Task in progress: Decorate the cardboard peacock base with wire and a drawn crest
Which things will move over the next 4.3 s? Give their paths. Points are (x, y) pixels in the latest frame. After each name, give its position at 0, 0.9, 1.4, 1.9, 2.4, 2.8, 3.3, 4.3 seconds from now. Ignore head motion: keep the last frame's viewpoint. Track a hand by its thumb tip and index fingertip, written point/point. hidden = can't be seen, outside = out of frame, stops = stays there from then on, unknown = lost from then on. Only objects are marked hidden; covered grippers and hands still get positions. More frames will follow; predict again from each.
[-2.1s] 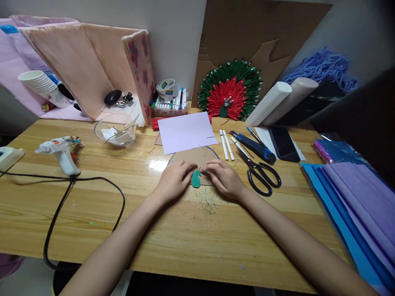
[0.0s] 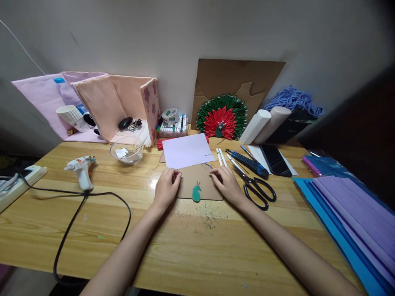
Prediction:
left hand: (180, 175)/(181, 177) (186, 176)/(188, 175) (187, 180)/(187, 182) (187, 177)/(188, 180) (189, 177)/(191, 180) stops
right hand: (214, 174)/(210, 175) (194, 172)/(193, 174) (192, 177)/(191, 179) (194, 176)/(192, 176) (193, 180)/(189, 182) (194, 181)/(190, 184) stops

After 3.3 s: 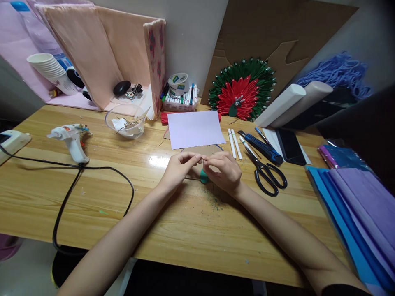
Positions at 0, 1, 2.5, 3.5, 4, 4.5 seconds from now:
right hand: (206, 164)/(204, 167) (204, 164)/(204, 167) (204, 159)/(203, 159) stops

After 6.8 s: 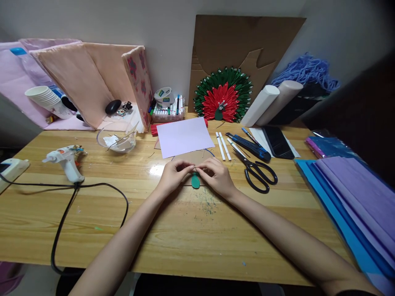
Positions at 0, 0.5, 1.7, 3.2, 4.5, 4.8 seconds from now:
right hand: (198, 170)/(196, 171) (209, 157)/(208, 160) (207, 160)/(206, 163) stops

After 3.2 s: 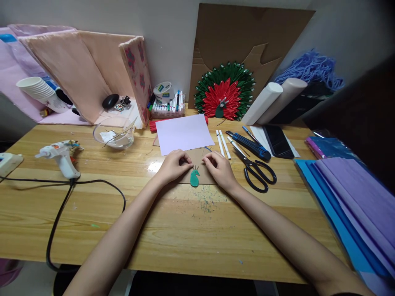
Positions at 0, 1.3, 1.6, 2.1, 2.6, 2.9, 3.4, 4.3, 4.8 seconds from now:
white hot glue gun: (62, 155) (62, 155) (62, 155) (62, 155) (62, 155) (62, 155) (62, 155) (58, 158) (93, 177)
short thin wire piece: (194, 167) (192, 166) (193, 166) (193, 167) (193, 167) (193, 167) (127, 174) (41, 193) (65, 183)
left hand: (192, 165)/(190, 164) (191, 159)/(192, 161) (193, 165)/(191, 166) (192, 164)/(192, 166) (192, 166)/(192, 167) (192, 166)/(191, 166) (122, 174)/(126, 175) (35, 194)/(29, 192) (57, 185)/(54, 183)
right hand: (205, 158)/(204, 163) (205, 158)/(203, 163) (206, 158)/(203, 163) (207, 157)/(203, 162) (207, 159)/(202, 158) (207, 159)/(202, 158) (179, 168)/(173, 166) (58, 176)/(72, 165) (93, 193)/(93, 186)

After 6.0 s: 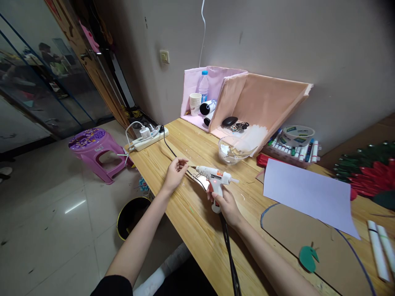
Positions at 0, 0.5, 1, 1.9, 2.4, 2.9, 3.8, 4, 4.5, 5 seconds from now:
white hot glue gun: (215, 180) (216, 180) (215, 180) (217, 172) (213, 177) (213, 176) (187, 144) (187, 139) stops
short thin wire piece: (190, 166) (191, 166) (188, 165) (183, 162) (186, 164) (186, 164) (165, 144) (181, 143) (259, 164) (335, 236)
right hand: (211, 191)/(209, 192) (212, 191)/(208, 192) (212, 191)/(208, 192) (212, 183)/(206, 180) (209, 188)/(204, 187) (210, 188)/(205, 189) (183, 154)/(186, 153) (184, 146)/(187, 146) (225, 225)/(220, 212) outside

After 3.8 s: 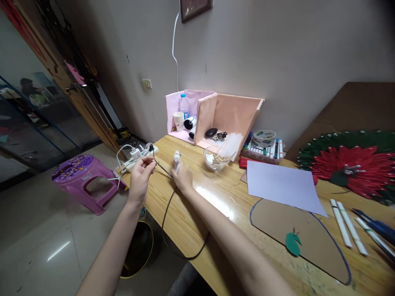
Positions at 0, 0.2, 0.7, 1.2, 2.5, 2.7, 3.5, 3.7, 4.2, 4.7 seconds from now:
short thin wire piece: (156, 163) (170, 160) (235, 168) (306, 219) (301, 225) stops
left hand: (156, 162)/(154, 158) (170, 161)/(167, 158) (236, 168)/(229, 164) (307, 220)/(303, 212) (302, 223)/(301, 220) (302, 224)/(301, 220) (301, 225)/(302, 223) (302, 224)/(304, 225) (299, 226)/(299, 226) (299, 226)/(300, 229)
right hand: (174, 169)/(177, 167) (174, 161)/(178, 160) (219, 228)/(213, 217) (342, 287)/(327, 284) (339, 284)/(328, 285) stops

